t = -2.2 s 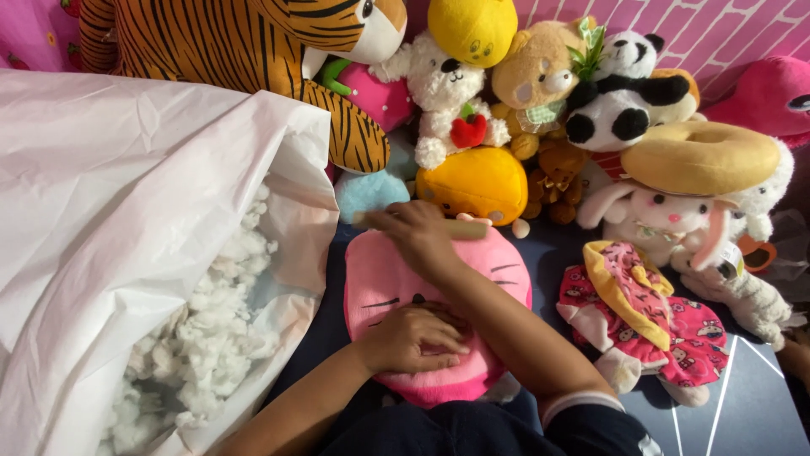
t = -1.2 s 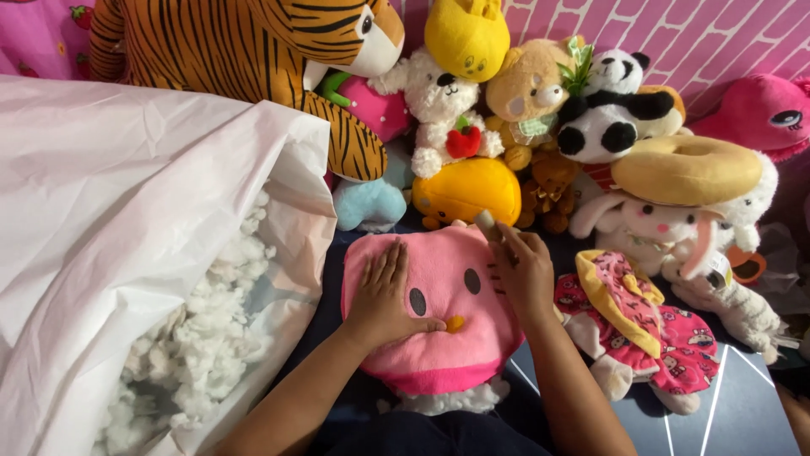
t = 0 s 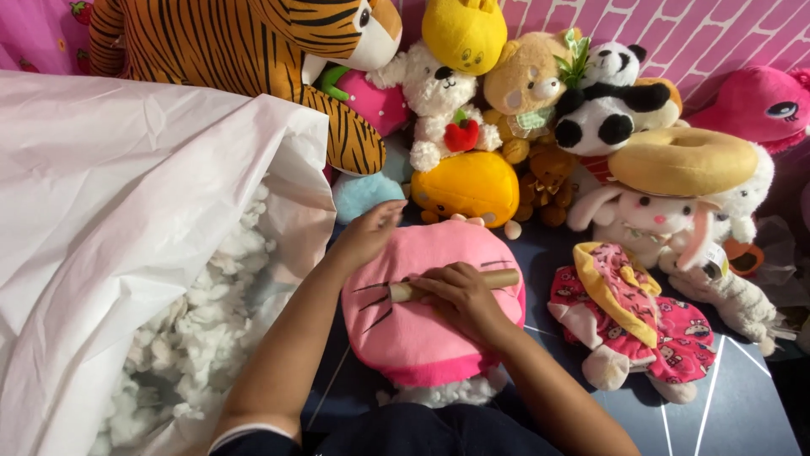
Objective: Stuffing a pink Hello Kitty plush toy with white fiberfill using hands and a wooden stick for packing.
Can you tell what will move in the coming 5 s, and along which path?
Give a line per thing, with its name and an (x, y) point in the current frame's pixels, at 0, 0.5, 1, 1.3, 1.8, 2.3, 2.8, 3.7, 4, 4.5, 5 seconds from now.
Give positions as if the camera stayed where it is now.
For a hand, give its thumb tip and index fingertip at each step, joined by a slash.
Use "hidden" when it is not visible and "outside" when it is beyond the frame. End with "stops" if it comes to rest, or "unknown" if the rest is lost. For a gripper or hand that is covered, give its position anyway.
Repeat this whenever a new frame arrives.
wooden stick: (453, 285) (465, 311) (482, 311) (439, 268) (441, 327) (503, 257) (487, 279) (471, 278) (498, 255) (428, 271) (413, 232)
left hand: (401, 227)/(408, 208) (436, 246)/(415, 233) (438, 234)/(410, 236) (445, 229)/(433, 224) (440, 230)/(428, 226) (438, 223)/(441, 207) (428, 263)/(424, 229) (455, 341)/(457, 331) (456, 344)/(466, 327) (461, 348)/(438, 345) (462, 342)/(433, 340)
right hand: (422, 295)/(415, 279) (433, 327)/(424, 314) (456, 326)/(448, 301) (402, 283)/(397, 263) (404, 343)/(402, 331) (463, 260)/(465, 250) (462, 284)/(456, 269) (449, 275)/(443, 260) (467, 243)/(468, 227) (393, 289)/(387, 276) (376, 244)/(377, 229)

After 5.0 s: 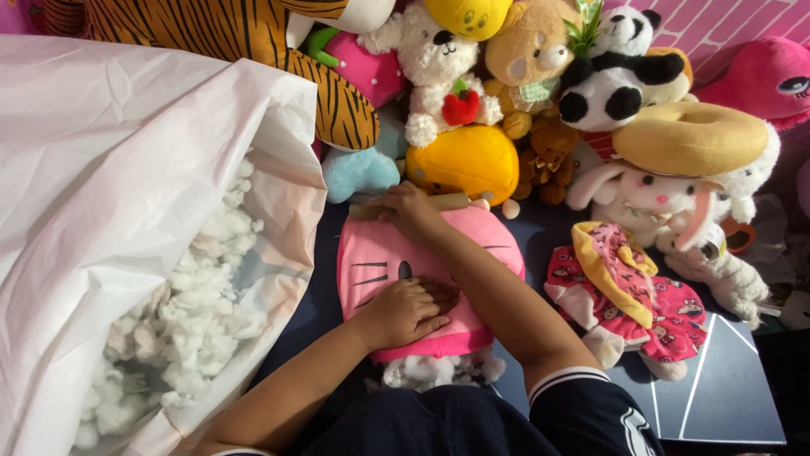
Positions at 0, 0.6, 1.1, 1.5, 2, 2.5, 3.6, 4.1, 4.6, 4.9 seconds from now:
pink Hello Kitty plush: (430, 281) (429, 279) (424, 277) (431, 277) (434, 277) (435, 275) (434, 277) (434, 277) (440, 259) (437, 247)
wooden stick: (410, 206) (480, 252) (504, 225) (574, 298) (529, 383) (525, 368) (534, 265) stops
clump of white fiberfill: (439, 370) (439, 370) (439, 370) (439, 370) (439, 370) (439, 370) (439, 370) (439, 370) (425, 350) hidden
left hand: (462, 322)/(432, 319) (458, 321)/(461, 311) (452, 318)/(461, 306) (455, 317)/(462, 306) (455, 320)/(465, 304) (455, 318)/(465, 302) (396, 373)/(390, 323) (399, 381)/(401, 321) (398, 301)/(427, 292) (381, 300)/(417, 280)
right hand: (371, 219)/(372, 203) (451, 252)/(452, 235) (489, 214)/(489, 197) (583, 261)/(536, 241) outside outside/(545, 452) (529, 249)/(543, 215) (506, 389)/(492, 389) (457, 366)/(424, 365) (439, 328)/(423, 323)

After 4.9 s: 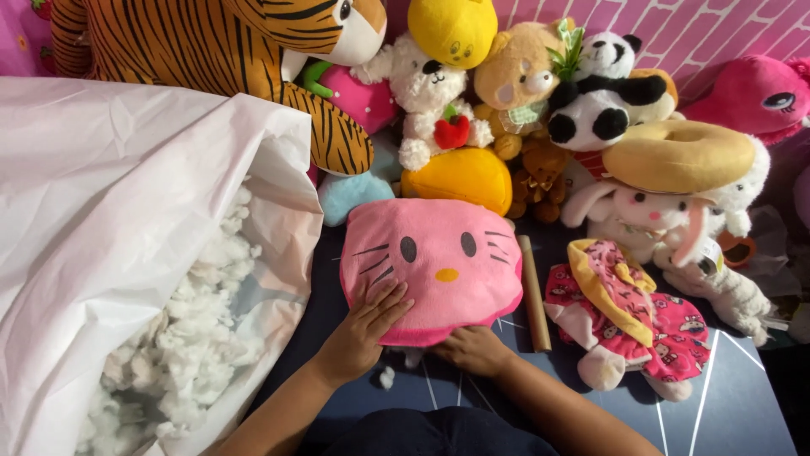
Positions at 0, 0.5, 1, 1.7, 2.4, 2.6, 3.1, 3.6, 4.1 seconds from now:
pink Hello Kitty plush: (432, 270) (432, 262) (434, 260) (434, 249) (429, 243) (429, 240) (427, 245) (431, 252) (426, 253)
left hand: (377, 325)/(412, 304) (396, 332)/(421, 319) (411, 297)/(417, 264) (411, 307)/(422, 289) (432, 343)/(443, 345) (418, 303)/(424, 295) (408, 296)/(412, 288) (430, 321)/(425, 329) (416, 315)/(418, 318)
right hand: (438, 350)/(422, 345) (391, 293)/(377, 281) (431, 333)/(411, 324) (425, 305)/(417, 296) (420, 282)/(418, 273) (424, 290)/(425, 280) (449, 334)/(435, 330) (430, 318)/(421, 316) (425, 323)/(436, 318)

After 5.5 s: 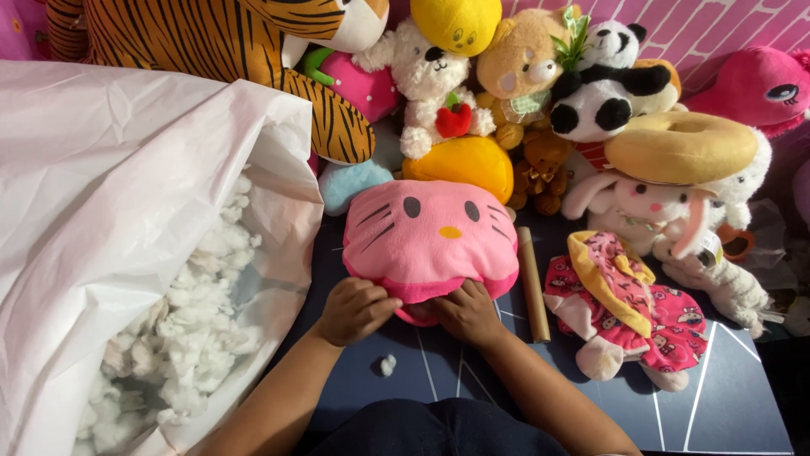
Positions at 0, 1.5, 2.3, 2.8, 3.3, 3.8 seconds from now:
left hand: (396, 302)/(398, 301) (404, 302)/(404, 265) (392, 309)/(413, 273) (382, 291)/(383, 297) (398, 298)/(393, 284) (403, 294)/(411, 276)
right hand: (434, 301)/(434, 299) (397, 397)/(376, 377) (422, 324)/(426, 309) (393, 294)/(404, 292) (393, 295)/(400, 290) (443, 330)/(441, 320)

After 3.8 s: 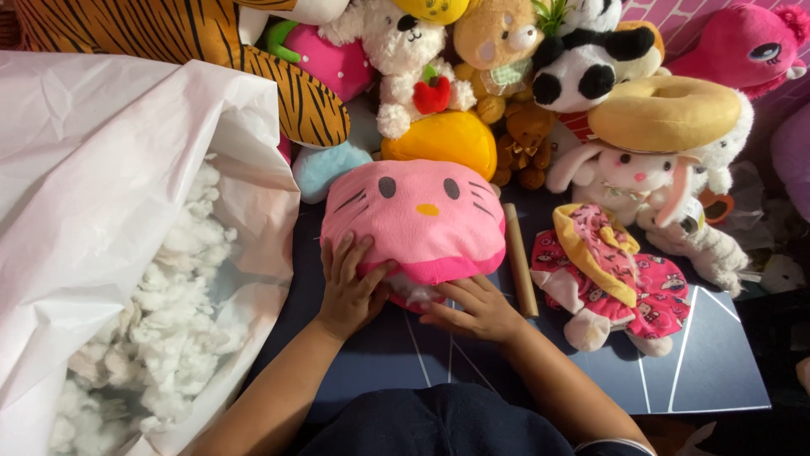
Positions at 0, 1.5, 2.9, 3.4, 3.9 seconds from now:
pink Hello Kitty plush: (414, 231) (419, 240) (419, 250) (419, 275) (419, 269)
wooden stick: (520, 260) (520, 260) (520, 260) (518, 260) (545, 220)
left hand: (389, 278)/(395, 261) (430, 301)/(425, 313) (364, 296)/(404, 301) (370, 343)/(407, 324) (390, 318)/(438, 299)
right hand: (432, 312)/(429, 303) (446, 309)/(444, 332) (486, 305)/(508, 321) (521, 271)/(532, 265) (544, 252)/(560, 206)

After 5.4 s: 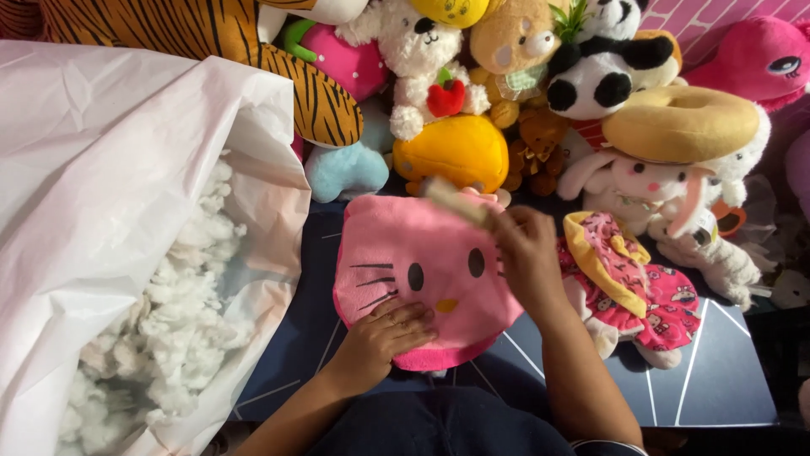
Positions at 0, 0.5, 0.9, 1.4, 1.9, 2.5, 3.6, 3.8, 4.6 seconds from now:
wooden stick: (487, 219) (408, 249) (401, 228) (405, 202) (440, 285) (482, 242) (411, 276) (410, 267) (405, 234)
left hand: (390, 339)/(438, 331) (393, 339)/(431, 331) (390, 335)/(430, 327) (387, 336)/(430, 324) (417, 340)/(442, 336) (398, 336)/(440, 332) (393, 339)/(433, 329) stops
right hand: (488, 206)/(502, 248) (421, 255)/(397, 239) (413, 229)/(394, 219) (410, 206)/(392, 190) (455, 302)/(443, 279) (480, 255)/(479, 234) (429, 280)/(411, 266) (432, 273)/(410, 260) (416, 233)/(405, 225)

